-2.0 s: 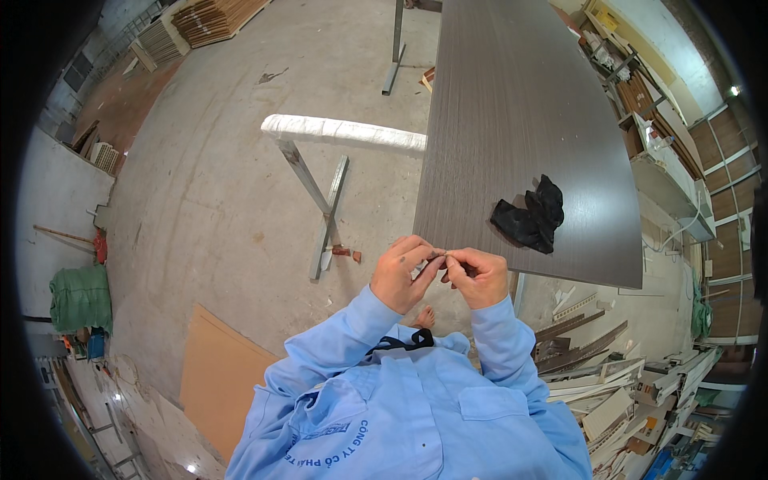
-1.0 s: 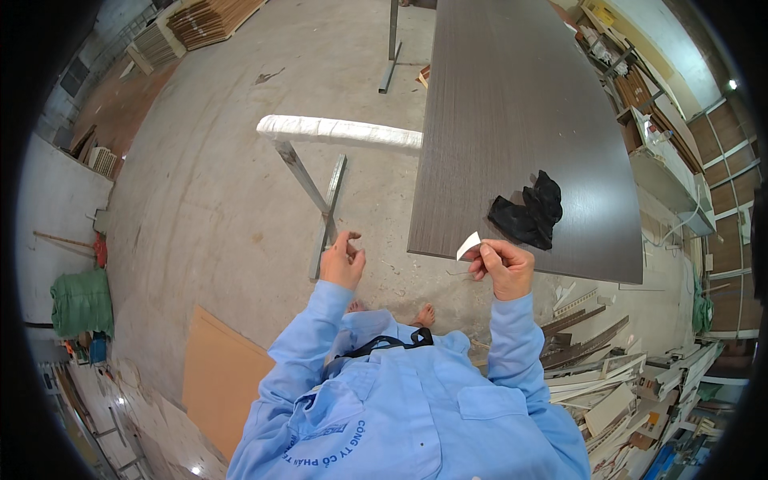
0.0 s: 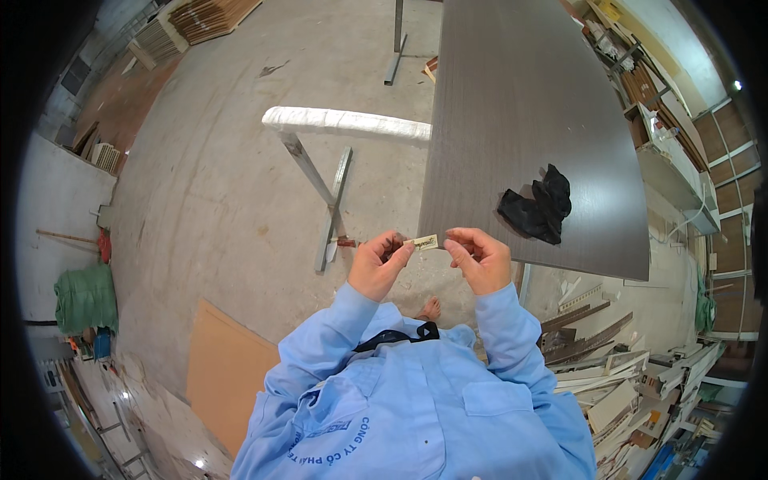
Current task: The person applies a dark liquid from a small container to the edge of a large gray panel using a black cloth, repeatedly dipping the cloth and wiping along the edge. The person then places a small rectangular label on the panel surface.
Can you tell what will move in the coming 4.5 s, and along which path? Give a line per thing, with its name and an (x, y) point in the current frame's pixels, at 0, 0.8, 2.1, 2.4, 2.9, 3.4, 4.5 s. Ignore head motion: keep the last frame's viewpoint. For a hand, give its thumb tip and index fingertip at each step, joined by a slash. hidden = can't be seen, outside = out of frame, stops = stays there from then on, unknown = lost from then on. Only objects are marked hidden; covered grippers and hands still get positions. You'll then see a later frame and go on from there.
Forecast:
small gold rectangular label: (424, 242) (441, 261) (458, 252) (459, 257) (424, 236) (439, 246) (440, 247)
left hand: (410, 248)/(409, 254) (417, 250)/(416, 232) (419, 240)/(421, 235) (434, 251)/(434, 247) (415, 250)/(411, 250) (419, 250)/(418, 250) (423, 250)/(420, 251)
right hand: (446, 246)/(449, 236) (457, 261)/(460, 256) (471, 263)/(472, 261) (475, 266)/(476, 263) (494, 247)/(496, 247) (459, 249)/(459, 246) (457, 247)/(455, 246)

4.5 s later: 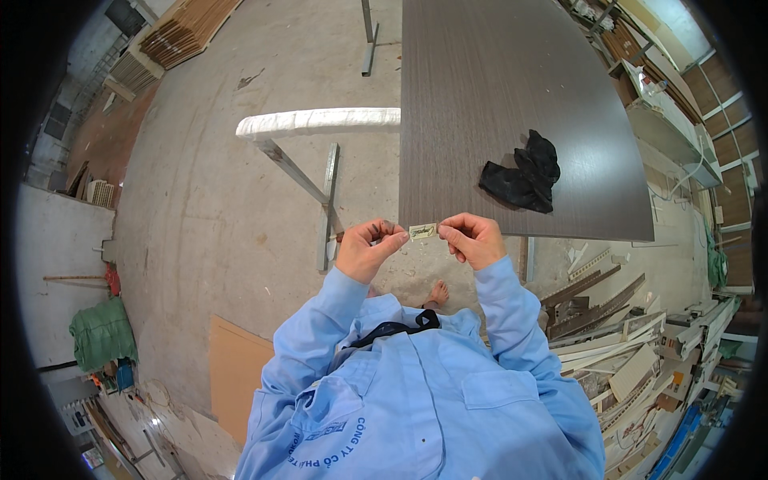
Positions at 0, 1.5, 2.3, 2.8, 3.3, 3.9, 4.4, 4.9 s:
small gold rectangular label: (422, 232) (432, 203) (431, 202) (431, 203) (430, 204) stops
left hand: (404, 237)/(402, 238) (416, 203)/(407, 203) (415, 203)/(405, 203) (415, 204)/(404, 205) (415, 205)/(406, 206) (416, 206)/(404, 208) (405, 208)/(385, 215) (388, 233)/(378, 251)
right hand: (441, 229)/(440, 229) (448, 202)/(453, 201) (446, 202)/(452, 201) (447, 203)/(452, 202) (448, 204)/(453, 204) (447, 205)/(456, 205) (443, 203)/(464, 205) (430, 200)/(457, 188)

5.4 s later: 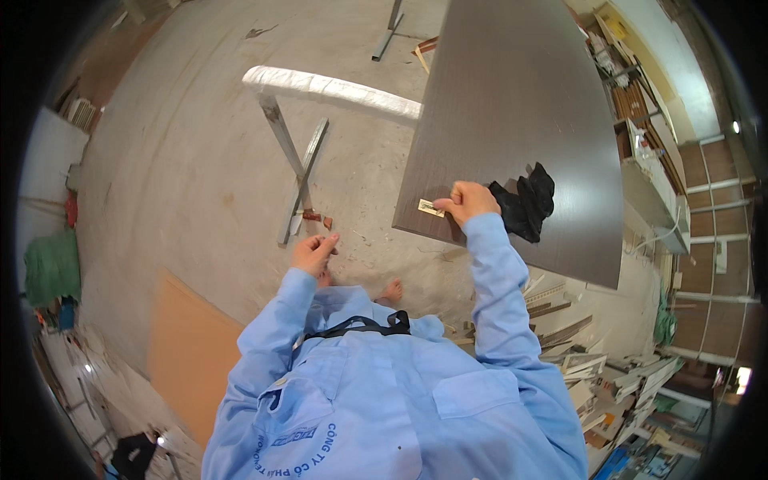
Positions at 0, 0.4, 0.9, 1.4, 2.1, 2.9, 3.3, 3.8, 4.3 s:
left hand: (336, 233)/(330, 249) (307, 228)/(310, 242) (301, 227)/(306, 238) (304, 230)/(311, 240) (327, 229)/(332, 240) (339, 225)/(344, 232) (331, 230)/(335, 240) (332, 227)/(335, 235) (343, 223)/(348, 229)
right hand: (427, 204)/(457, 203) (435, 214)/(462, 215) (419, 202)/(447, 205) (432, 204)/(460, 211) (427, 211)/(456, 220) (414, 190)/(437, 200) (420, 191)/(444, 204) (428, 204)/(455, 220) (427, 193)/(450, 205)

